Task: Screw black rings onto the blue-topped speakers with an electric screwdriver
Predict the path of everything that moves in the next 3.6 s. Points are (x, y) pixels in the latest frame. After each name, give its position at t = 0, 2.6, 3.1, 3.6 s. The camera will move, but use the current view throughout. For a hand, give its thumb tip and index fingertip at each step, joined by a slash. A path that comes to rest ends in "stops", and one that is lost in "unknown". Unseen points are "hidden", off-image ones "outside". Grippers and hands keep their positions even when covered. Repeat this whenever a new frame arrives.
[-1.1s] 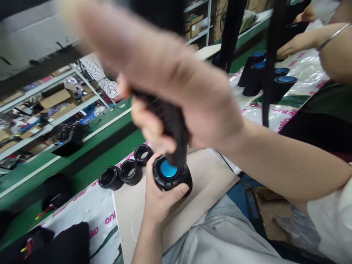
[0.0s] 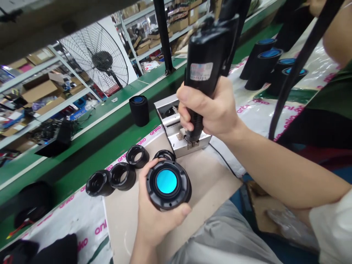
black electric screwdriver: (202, 77) hidden hidden (229, 167)
blue-topped black speaker: (168, 186) (45, 244) (61, 170) hidden
blue-topped black speaker: (139, 111) (139, 111) (139, 111) (128, 122)
left hand: (192, 203)/(158, 161) outside/(60, 193) (72, 140)/(72, 141) (131, 119)/(119, 108)

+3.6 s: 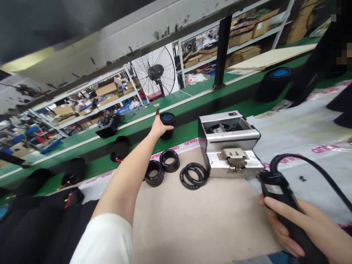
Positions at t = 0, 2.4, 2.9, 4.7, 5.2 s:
black electric screwdriver: (286, 213) (193, 181) (193, 181) (192, 194) (196, 192)
blue-topped black speaker: (167, 125) (171, 202) (172, 203) (176, 203) (177, 203)
black plastic ring: (196, 174) (172, 195) (172, 192) (174, 202) (176, 201)
left hand: (172, 124)/(164, 112) (183, 226)/(152, 185) (188, 229)/(152, 183) (189, 241)/(160, 181) (188, 239)/(161, 183)
right hand: (264, 205)/(281, 228) (188, 218)/(166, 177) (177, 209)/(170, 172) (174, 228)/(174, 192) (176, 220)/(179, 186)

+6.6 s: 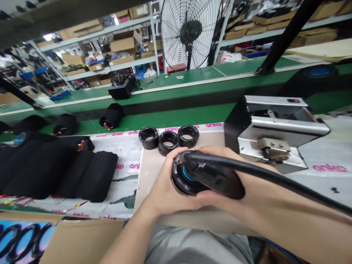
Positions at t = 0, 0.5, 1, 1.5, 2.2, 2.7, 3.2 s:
black electric screwdriver: (215, 176) (213, 164) hidden hidden hidden hidden hidden
blue-topped black speaker: (190, 175) (192, 173) (223, 179) (262, 187) (259, 185) (263, 183) (258, 186)
black plastic ring: (190, 173) (192, 172) (223, 177) (262, 185) (260, 182) (264, 182) (258, 185)
left hand: (211, 205)/(190, 152) (229, 210)/(184, 150) (242, 197)/(217, 152) (289, 215)/(258, 159) (291, 215)/(255, 160) (290, 215)/(261, 158) (292, 221)/(245, 155)
right hand: (198, 182)/(192, 149) (203, 188)/(195, 156) unknown

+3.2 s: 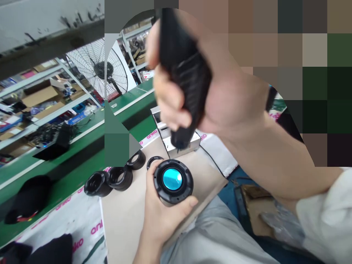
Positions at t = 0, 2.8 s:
left hand: (195, 195)/(161, 161) (189, 188)/(162, 162)

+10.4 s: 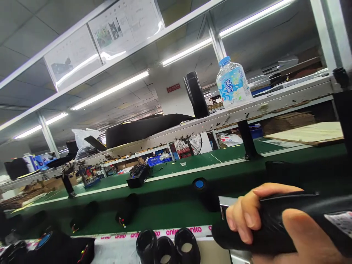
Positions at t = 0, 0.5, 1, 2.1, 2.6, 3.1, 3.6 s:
black electric screwdriver: (291, 224) (301, 224) (280, 224) (232, 221) outside outside outside
blue-topped black speaker: (205, 194) (205, 194) (205, 194) (141, 260) outside outside outside
right hand: (282, 201)/(258, 197) (328, 210)/(270, 188) (310, 199)/(278, 197) (247, 178)/(232, 198) outside outside outside

